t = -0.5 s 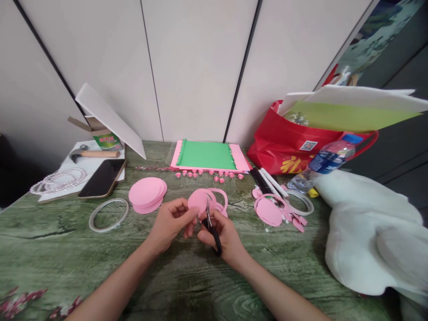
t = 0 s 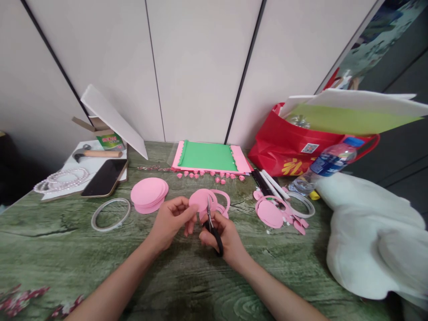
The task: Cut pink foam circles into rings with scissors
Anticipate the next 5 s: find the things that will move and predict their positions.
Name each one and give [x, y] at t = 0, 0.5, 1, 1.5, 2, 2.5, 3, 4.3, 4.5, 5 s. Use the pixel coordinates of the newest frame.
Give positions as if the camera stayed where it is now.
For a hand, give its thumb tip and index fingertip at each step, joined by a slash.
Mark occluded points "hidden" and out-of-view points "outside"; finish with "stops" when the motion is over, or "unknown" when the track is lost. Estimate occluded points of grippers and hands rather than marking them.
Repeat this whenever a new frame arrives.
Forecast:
left hand: [200, 207]/[195, 215] [198, 204]/[194, 213] [195, 201]/[191, 213] [204, 213]/[197, 226] [203, 213]/[200, 223] [200, 209]/[194, 222] [197, 205]/[196, 215] [202, 209]/[196, 225] [201, 209]/[197, 223] [197, 205]/[195, 217]

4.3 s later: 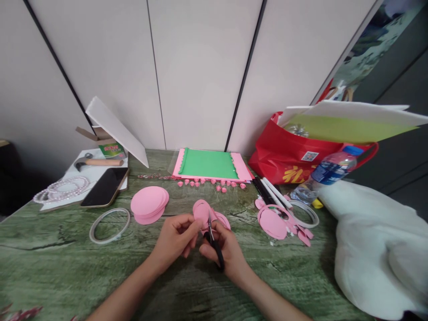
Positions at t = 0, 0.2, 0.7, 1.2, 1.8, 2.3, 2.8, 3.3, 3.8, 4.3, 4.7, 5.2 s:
black-handled scissors: [213, 243] [213, 243] [213, 243] [209, 247] [211, 244] [211, 243] [214, 236] [238, 220] [225, 225] [239, 218] [230, 222] [221, 229]
pink foam spiral ring: [215, 217] [216, 217] [216, 218] [214, 219] [214, 216] [214, 215] [215, 217] [213, 225] [211, 225] [213, 228] [211, 229] [205, 226]
small pink foam disc: [201, 212] [202, 212] [200, 212] [196, 215] [199, 219] [199, 218] [198, 218] [178, 203] [183, 208] [183, 205] [217, 316] [217, 316]
left hand: [204, 220]/[198, 237] [203, 220]/[199, 235] [199, 216]/[197, 229] [201, 220]/[198, 235] [205, 223]/[199, 241] [203, 222]/[196, 241] [202, 221]/[194, 241] [185, 206]/[185, 219] [188, 208]/[189, 218] [190, 207]/[192, 220] [212, 276]/[209, 280] [186, 225]/[191, 206]
right hand: [196, 253]/[205, 235] [195, 255]/[207, 236] [194, 254]/[203, 235] [190, 258]/[199, 237] [196, 254]/[202, 229] [196, 252]/[201, 231] [198, 245]/[204, 224] [225, 213]/[230, 209] [216, 220]/[220, 210] [225, 213]/[233, 207] [216, 219]/[225, 212] [209, 225]/[216, 213]

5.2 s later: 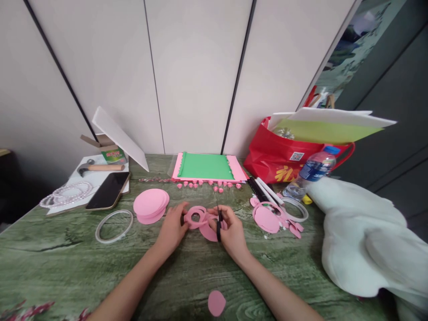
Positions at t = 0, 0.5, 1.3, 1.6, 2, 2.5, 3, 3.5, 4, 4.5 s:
black-handled scissors: [219, 224] [226, 217] [224, 216] [217, 222] [215, 226] [228, 218] [212, 235] stops
pink foam spiral ring: [204, 221] [211, 217] [212, 225] [210, 224] [218, 212] stops
large pink foam circle: [150, 202] [150, 202] [153, 199] [153, 199] [149, 190] [208, 209] [186, 198] [192, 203] [190, 209] [190, 209]
left hand: [186, 223]/[191, 206] [200, 220]/[201, 205] [161, 203]/[154, 202] [158, 202]/[155, 205] [148, 196]/[149, 197] [206, 219]/[202, 224] [196, 211]/[199, 224] [200, 216]/[198, 232] [204, 218]/[200, 234] [203, 219]/[201, 233]
right hand: [208, 221]/[214, 211] [214, 213]/[220, 208] [217, 213]/[221, 206] [206, 222]/[207, 218] [204, 231]/[203, 222] [212, 218]/[216, 211] [198, 244]/[201, 228] [197, 251]/[202, 234] [201, 245]/[202, 231] [203, 244]/[203, 233]

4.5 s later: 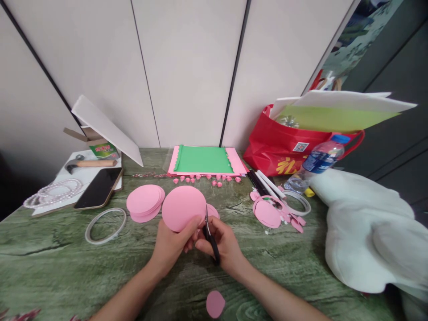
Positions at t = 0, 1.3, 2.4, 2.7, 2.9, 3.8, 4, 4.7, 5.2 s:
large pink foam circle: [184, 208] [189, 206] [191, 207] [191, 206] [191, 205] [191, 206] [191, 207] [191, 204] [195, 205]

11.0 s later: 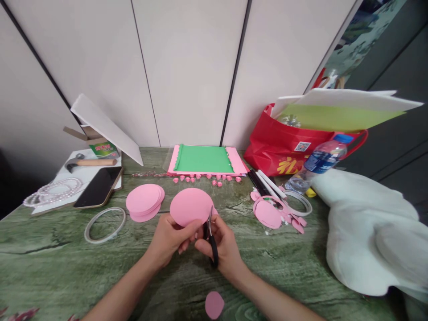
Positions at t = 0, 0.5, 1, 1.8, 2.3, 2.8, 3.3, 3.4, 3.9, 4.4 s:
right hand: [195, 246]/[202, 229] [198, 243]/[202, 229] [195, 243]/[202, 235] [195, 246]/[202, 229] [196, 243]/[202, 232] [193, 249]/[202, 228] [198, 243]/[207, 220] stops

